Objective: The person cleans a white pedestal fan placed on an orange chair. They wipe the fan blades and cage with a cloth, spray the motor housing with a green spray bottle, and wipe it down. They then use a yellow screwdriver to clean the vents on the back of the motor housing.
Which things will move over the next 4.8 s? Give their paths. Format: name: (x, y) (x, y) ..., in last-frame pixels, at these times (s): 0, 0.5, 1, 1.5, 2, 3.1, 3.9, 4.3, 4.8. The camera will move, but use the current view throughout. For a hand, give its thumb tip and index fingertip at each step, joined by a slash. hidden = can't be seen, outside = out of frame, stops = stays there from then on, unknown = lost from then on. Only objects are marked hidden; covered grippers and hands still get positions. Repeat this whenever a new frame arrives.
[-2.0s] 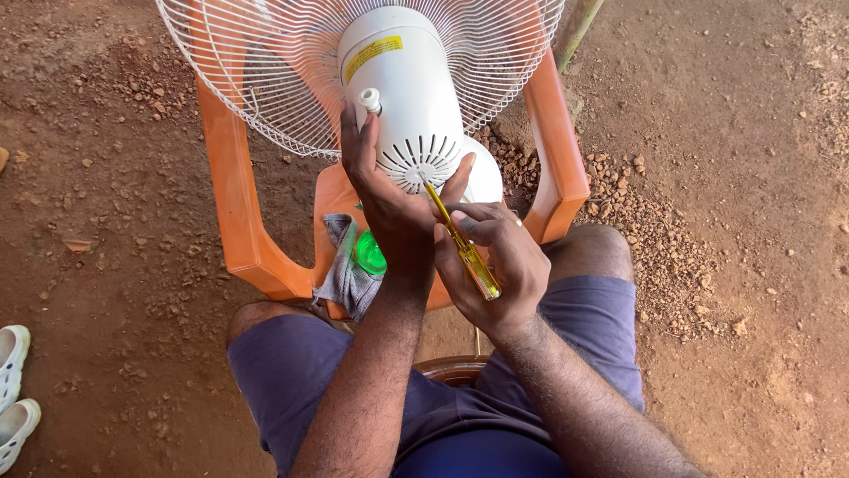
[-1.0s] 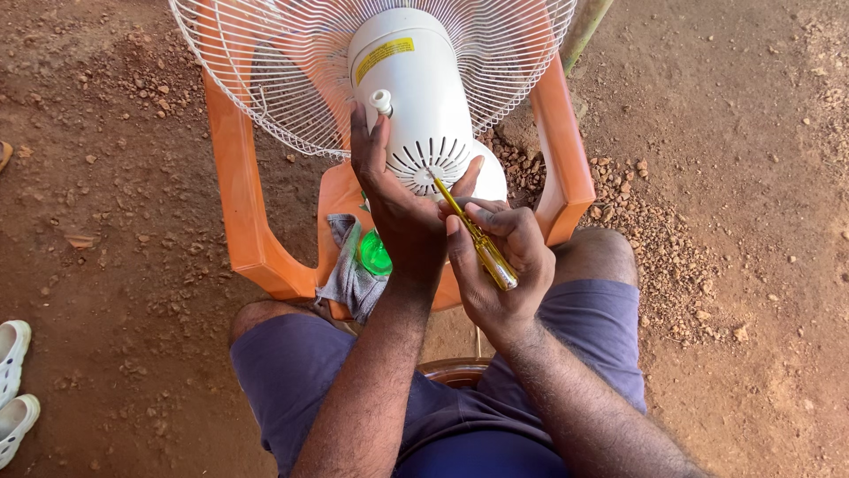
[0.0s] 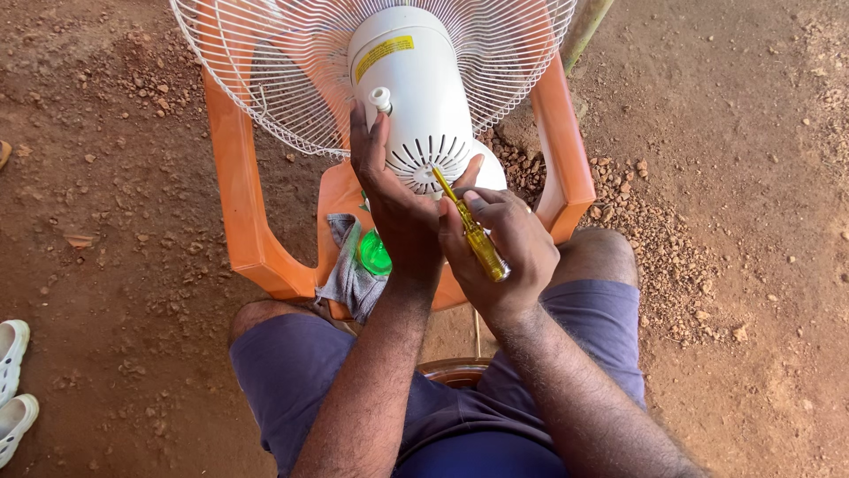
yellow screwdriver: (471, 227) (501, 234) (487, 223) (490, 236) (496, 229) (505, 241) (509, 225) (504, 222) (501, 222)
left hand: (487, 161)/(381, 121) (488, 162)/(381, 119) (487, 173)/(379, 121) (486, 166)/(380, 124) (493, 171)/(381, 123) (485, 168)/(382, 126) (488, 169)/(382, 124) (492, 173)/(380, 126) (488, 181)/(378, 127)
right hand: (444, 206)/(472, 206) (479, 210)/(497, 216) (459, 202)/(491, 220) (464, 211)/(491, 219) (474, 204)/(492, 219) (489, 219)/(504, 231) (495, 203)/(510, 221) (492, 201)/(500, 215) (491, 201)/(499, 215)

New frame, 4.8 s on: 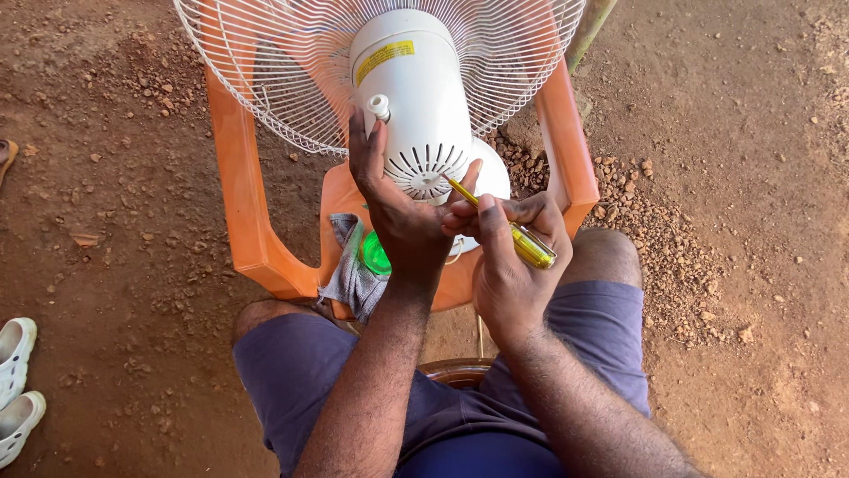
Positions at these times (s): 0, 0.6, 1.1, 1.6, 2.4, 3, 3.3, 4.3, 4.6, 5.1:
yellow screwdriver: (501, 224) (486, 241) (457, 245) (533, 266) (461, 291) (434, 300) (437, 295) (448, 279) (438, 293) (455, 280)
grey cloth: (348, 272) (348, 272) (348, 272) (348, 272) (348, 272) (341, 286) (342, 291) (337, 294) (323, 303) (342, 293)
left hand: (488, 183)/(377, 129) (487, 178)/(377, 130) (488, 170)/(379, 131) (483, 175)/(375, 127) (353, 264)/(346, 258) (357, 263)/(350, 249) (358, 273)/(344, 264) (361, 285)/(365, 292) (375, 307)/(383, 292) (362, 296)/(356, 285)
right hand: (491, 203)/(499, 217) (469, 223)/(489, 228) (438, 222)/(463, 225) (525, 252)/(537, 255) (430, 299)/(427, 291) (433, 311)/(425, 293) (426, 303)/(425, 290) (450, 279)/(445, 276) (432, 299)/(429, 291) (451, 283)/(446, 275)

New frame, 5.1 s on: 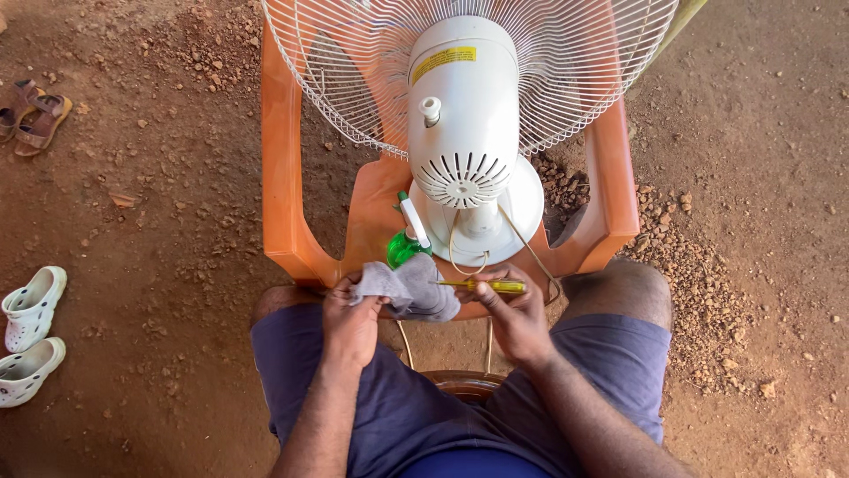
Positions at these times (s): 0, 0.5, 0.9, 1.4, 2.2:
yellow screwdriver: (483, 285) (500, 279) (475, 297) (510, 278) (481, 299)
grey cloth: (409, 288) (419, 291) (424, 299) (422, 323) (438, 307)
left hand: (385, 288)/(381, 277) (394, 291)/(393, 278) (411, 304)/(410, 279) (410, 297)/(416, 285) (422, 298)/(427, 301)
right hand: (478, 288)/(474, 280) (498, 280)/(493, 277) (474, 301)/(471, 294) (512, 277)/(506, 274) (477, 303)/(472, 293)

